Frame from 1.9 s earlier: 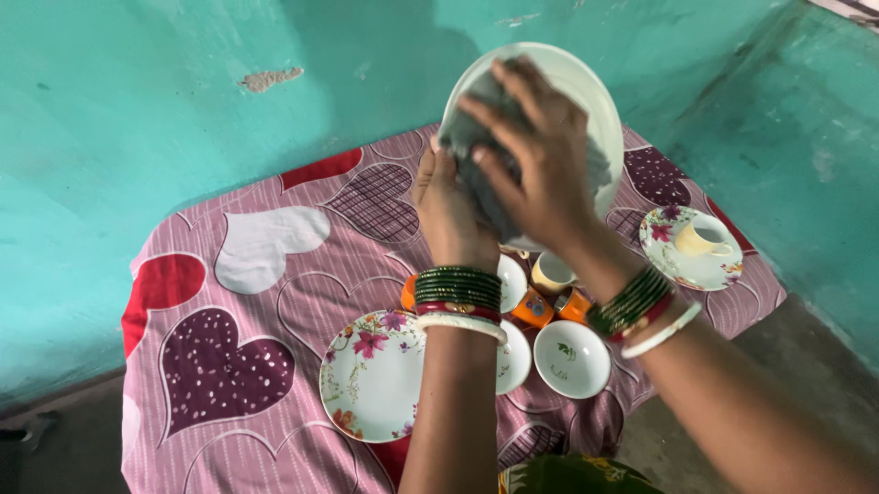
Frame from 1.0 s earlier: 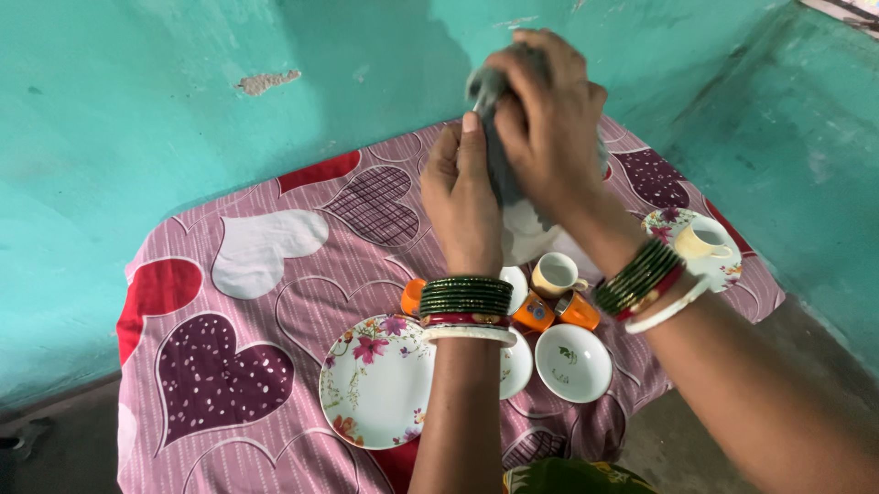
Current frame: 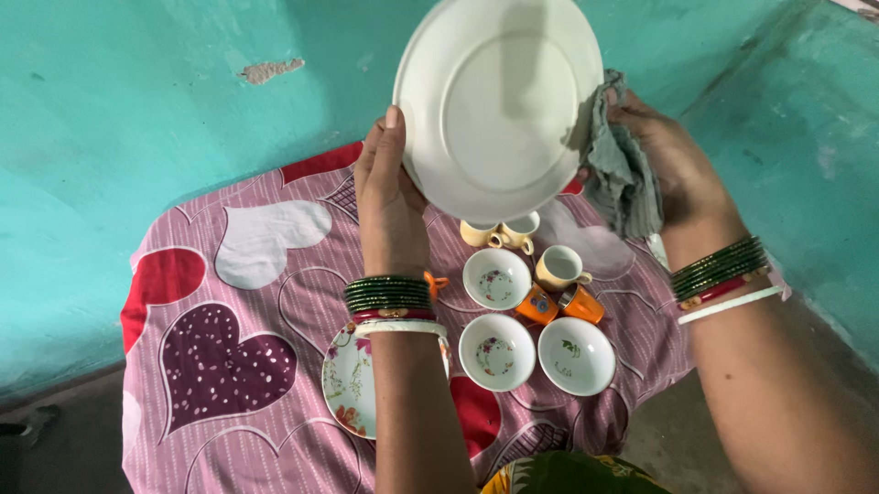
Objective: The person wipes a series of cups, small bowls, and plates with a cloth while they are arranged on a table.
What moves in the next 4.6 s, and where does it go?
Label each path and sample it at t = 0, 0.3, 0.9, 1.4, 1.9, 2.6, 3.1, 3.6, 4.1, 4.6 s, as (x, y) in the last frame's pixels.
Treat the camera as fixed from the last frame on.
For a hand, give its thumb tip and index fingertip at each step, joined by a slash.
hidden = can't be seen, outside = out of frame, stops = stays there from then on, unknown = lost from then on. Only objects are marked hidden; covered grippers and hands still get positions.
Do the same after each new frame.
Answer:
white floral plate: (497, 107) (499, 131) (543, 142) (497, 118) (519, 132) (509, 175) (521, 160) (513, 163) (531, 154) (536, 157)
grey-green cloth: (618, 165) (595, 141) (520, 132) (571, 143) (618, 153) (649, 98) (508, 175) (548, 146) (512, 150) (557, 141)
left hand: (384, 117)/(416, 108) (399, 134)/(421, 127) (456, 137)/(477, 147) (405, 121)/(436, 149) (401, 147)/(434, 141) (428, 136)/(449, 110) (433, 122)/(452, 87) (439, 117)/(463, 77) (445, 117)/(466, 79) (462, 114)/(479, 73)
right hand: (609, 97)/(590, 104) (597, 82)/(594, 81) (484, 119)/(482, 71) (597, 83)/(569, 93) (682, 82)/(639, 85) (708, 30)/(657, 19) (479, 173)/(497, 126) (511, 131)/(528, 82) (469, 156)/(478, 78) (527, 143)/(551, 76)

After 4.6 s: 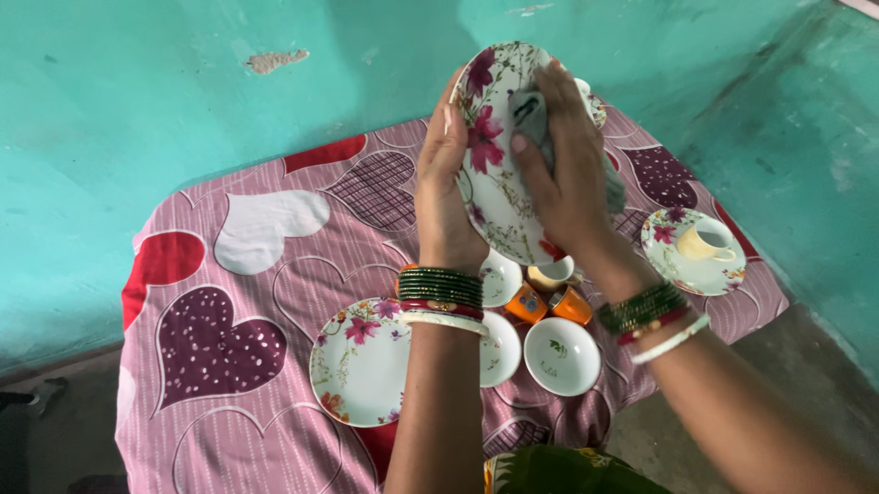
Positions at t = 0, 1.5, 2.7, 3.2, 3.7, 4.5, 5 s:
white floral plate: (522, 152) (637, 103) (620, 107) (563, 121) (469, 147) (365, 179) (334, 195)
grey-green cloth: (547, 137) (650, 44) (658, 84) (550, 85) (495, 122) (381, 162) (275, 155)
left hand: (448, 107)/(469, 66) (607, 43)/(615, 9) (595, 65)/(602, 20) (498, 84)/(512, 39) (381, 111)/(403, 62) (240, 150)/(274, 110) (206, 172)/(239, 137)
right hand: (515, 138)/(543, 72) (633, 46)/(648, 9) (637, 86)/(656, 37) (521, 90)/(541, 38) (466, 122)/(499, 68) (352, 166)/(358, 115) (254, 157)/(242, 103)

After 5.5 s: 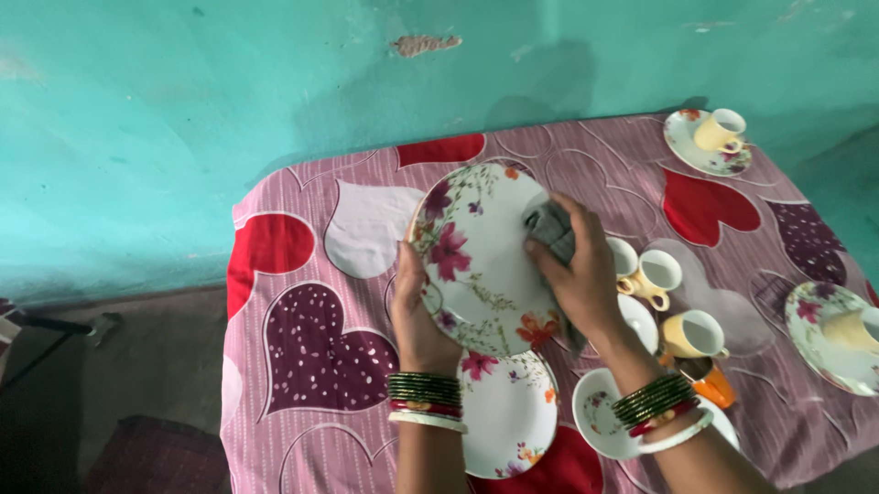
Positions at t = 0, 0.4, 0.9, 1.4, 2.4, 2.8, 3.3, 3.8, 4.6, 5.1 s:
white floral plate: (486, 258) (432, 260) (398, 248) (374, 221) (367, 215) stops
grey-green cloth: (554, 240) (495, 250) (440, 225) (416, 199) (417, 188) (451, 181) (521, 189) (638, 253) (709, 291) (728, 269)
left hand: (403, 245)/(435, 208) (360, 237)/(369, 216) (345, 234)/(336, 226) (330, 207)/(317, 195) (310, 194)/(308, 194) (292, 207)/(284, 200) (508, 173)/(495, 159) (634, 241)/(618, 225) (678, 274)/(661, 259) (633, 278)/(627, 262)
right hand: (530, 244)/(555, 195) (473, 248)/(479, 212) (426, 230)/(430, 200) (405, 205)/(406, 176) (402, 185)/(403, 168) (436, 166)/(432, 162) (517, 173)/(506, 171) (647, 247)/(630, 240) (728, 257)/(706, 255) (752, 230)/(723, 227)

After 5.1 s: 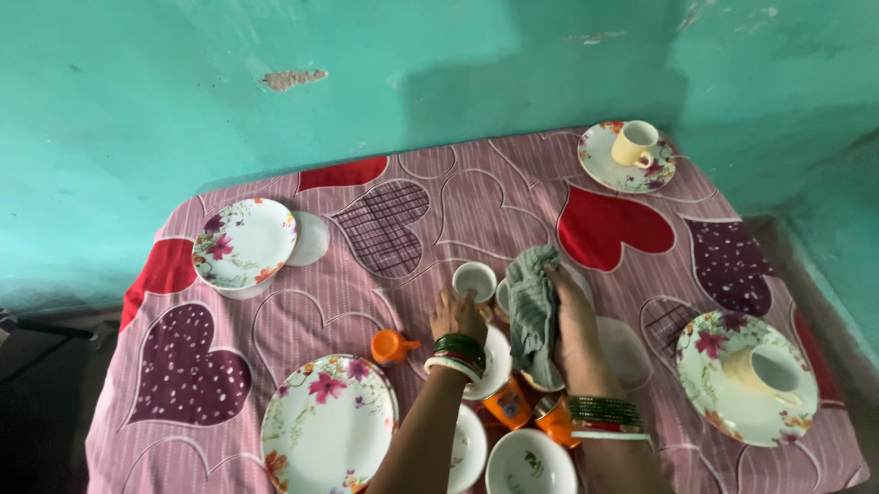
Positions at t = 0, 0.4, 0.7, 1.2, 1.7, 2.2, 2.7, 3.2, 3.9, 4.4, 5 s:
grey-green cloth: (533, 309) (543, 297) (529, 254) (505, 251) (497, 303) (499, 272) (494, 343) (521, 366) (447, 350) (466, 418) (452, 386)
pale yellow mug: (474, 285) (461, 289) (473, 292) (491, 286) (407, 310) (419, 331) (426, 350) (434, 356) (435, 388) (413, 371) (358, 392)
left hand: (474, 312)/(472, 294) (471, 311)/(459, 296) (488, 314)/(469, 291) (462, 279)/(458, 256) (335, 314)/(403, 288) (349, 319)/(413, 312) (356, 319)/(440, 324) (365, 320)/(445, 329) (378, 392)/(440, 302) (361, 379)/(419, 312) (264, 406)/(367, 337)
right hand: (552, 266)/(536, 262) (558, 261)/(546, 253) (552, 234)/(535, 230) (523, 249)/(511, 214) (565, 226)/(556, 202) (576, 218)/(558, 207) (509, 308)/(494, 299) (542, 335)/(514, 320) (425, 368)/(494, 296) (448, 446)/(461, 350) (433, 371)/(456, 303)

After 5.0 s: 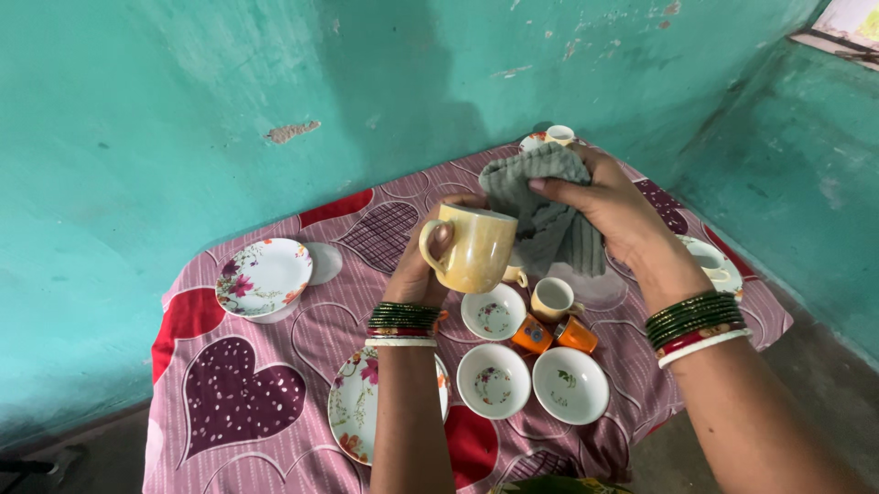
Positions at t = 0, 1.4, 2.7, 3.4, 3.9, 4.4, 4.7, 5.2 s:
grey-green cloth: (544, 203) (526, 212) (529, 222) (571, 213) (504, 228) (514, 244) (505, 226) (546, 205)
pale yellow mug: (475, 248) (473, 246) (488, 241) (533, 192) (474, 198) (467, 199) (457, 178) (495, 164)
left hand: (445, 228)/(477, 203) (454, 221)/(471, 200) (456, 207)/(479, 208) (466, 192)/(480, 171) (430, 177)/(453, 166) (441, 177)/(446, 152) (441, 159)/(443, 139) (501, 145)/(498, 118)
right hand: (536, 185)/(531, 158) (533, 206)/(526, 175) (509, 249)/(494, 210) (565, 169)/(557, 164) (485, 238)/(491, 193) (494, 237)/(489, 203) (498, 246)/(487, 199) (533, 215)/(518, 173)

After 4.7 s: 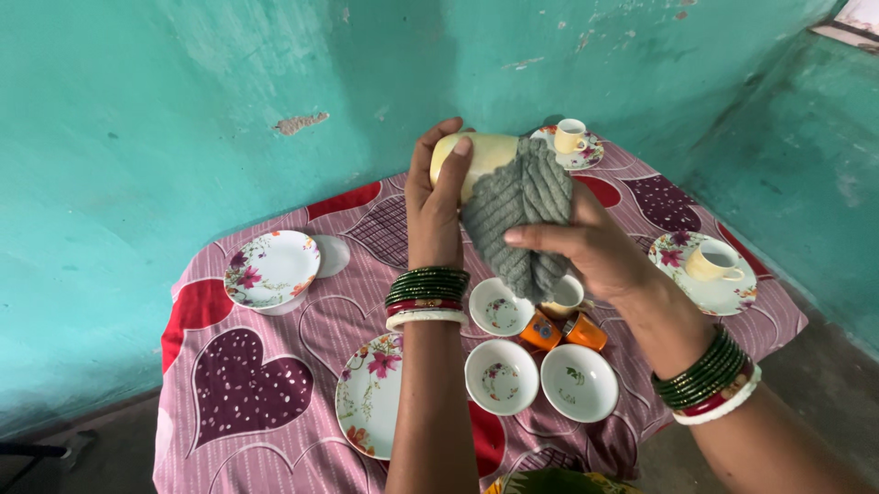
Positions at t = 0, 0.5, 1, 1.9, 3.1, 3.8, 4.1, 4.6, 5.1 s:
grey-green cloth: (523, 214) (565, 194) (565, 189) (628, 145) (600, 131) (591, 160) (611, 158) (581, 186) (590, 185)
pale yellow mug: (475, 166) (514, 151) (531, 136) (582, 98) (579, 69) (568, 96) (568, 111) (539, 156) (525, 150)
left hand: (460, 146)/(462, 126) (522, 132)/(518, 105) (504, 88)/(522, 103) (542, 60)/(555, 73) (546, 33)/(553, 39) (535, 49)/(539, 58) (537, 76)/(522, 89) (513, 116)/(511, 150) (477, 120)/(504, 117)
right hand: (516, 234)/(506, 186) (552, 204)/(537, 161) (554, 204)/(536, 167) (619, 152)/(599, 122) (588, 134)/(583, 101) (582, 167)/(571, 138) (603, 160)/(591, 130) (578, 200)/(563, 165) (577, 195)/(562, 169)

